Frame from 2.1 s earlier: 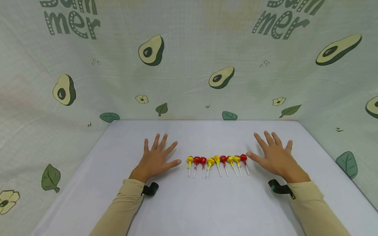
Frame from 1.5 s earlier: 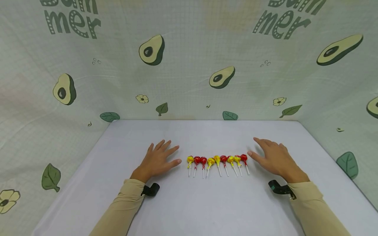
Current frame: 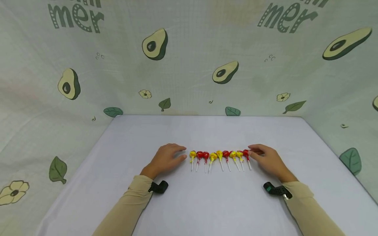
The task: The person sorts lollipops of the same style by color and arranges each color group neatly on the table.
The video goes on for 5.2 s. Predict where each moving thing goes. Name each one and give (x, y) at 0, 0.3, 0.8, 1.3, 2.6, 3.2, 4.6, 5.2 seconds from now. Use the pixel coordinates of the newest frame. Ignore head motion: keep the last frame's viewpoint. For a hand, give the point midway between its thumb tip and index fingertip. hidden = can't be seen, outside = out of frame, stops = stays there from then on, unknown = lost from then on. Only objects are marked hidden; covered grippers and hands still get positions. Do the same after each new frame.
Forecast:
left hand: (186, 154) (187, 154) (190, 154) (193, 152) stops

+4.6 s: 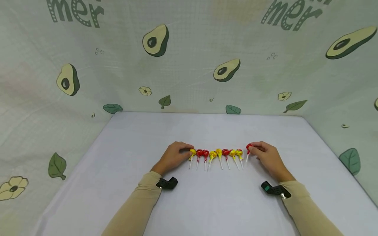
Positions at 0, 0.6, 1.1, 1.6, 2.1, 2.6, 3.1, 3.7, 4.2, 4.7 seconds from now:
red lollipop: (249, 149) (250, 149) (250, 149) (247, 145) (237, 136) (230, 133) (225, 131) (218, 130) (216, 129) (215, 127)
right hand: (252, 148) (253, 147) (254, 147) (250, 142) (240, 133) (231, 129) (227, 128) (220, 127) (218, 126) (217, 125)

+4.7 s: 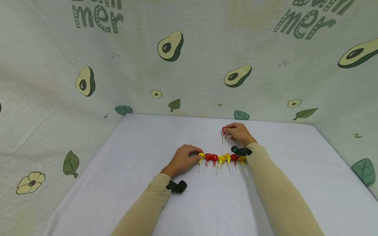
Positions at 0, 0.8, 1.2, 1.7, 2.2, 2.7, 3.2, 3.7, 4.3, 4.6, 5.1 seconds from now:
right hand: (226, 130) (226, 129) (226, 129) (225, 129) (225, 129) (228, 128) (232, 128) (242, 129) (249, 139) (251, 143) (255, 148)

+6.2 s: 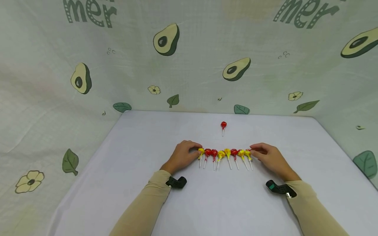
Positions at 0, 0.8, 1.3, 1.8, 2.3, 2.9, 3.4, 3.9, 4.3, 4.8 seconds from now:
yellow lollipop: (201, 153) (201, 153) (201, 153) (201, 153) (201, 153) (201, 153) (201, 151) (201, 151) (201, 148) (205, 140)
left hand: (203, 151) (203, 151) (203, 151) (203, 151) (203, 151) (203, 152) (203, 150) (203, 149) (203, 147) (207, 137)

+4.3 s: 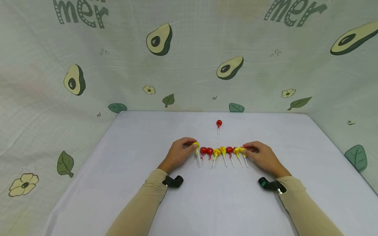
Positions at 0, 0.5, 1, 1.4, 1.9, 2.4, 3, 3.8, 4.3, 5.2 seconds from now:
yellow lollipop: (196, 147) (200, 139) (203, 134) (207, 133) (213, 129) (217, 133) (219, 135) stops
left hand: (198, 145) (202, 136) (205, 131) (210, 129) (216, 126) (220, 131) (222, 134) (224, 135) (225, 135) (216, 135)

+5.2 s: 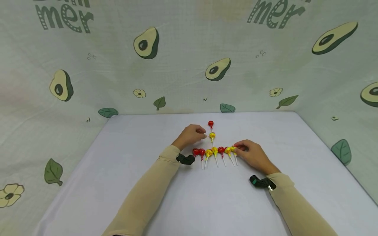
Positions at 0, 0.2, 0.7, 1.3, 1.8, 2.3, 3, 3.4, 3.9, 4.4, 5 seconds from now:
yellow lollipop: (234, 151) (234, 151) (234, 151) (234, 151) (234, 151) (234, 151) (235, 149) (235, 149) (236, 147) (237, 147) (238, 144)
left hand: (207, 135) (202, 138) (197, 147) (198, 152) stops
right hand: (237, 150) (237, 149) (237, 150) (237, 149) (236, 149) (237, 149) (238, 147) (239, 147) (239, 145) (240, 144) (241, 141)

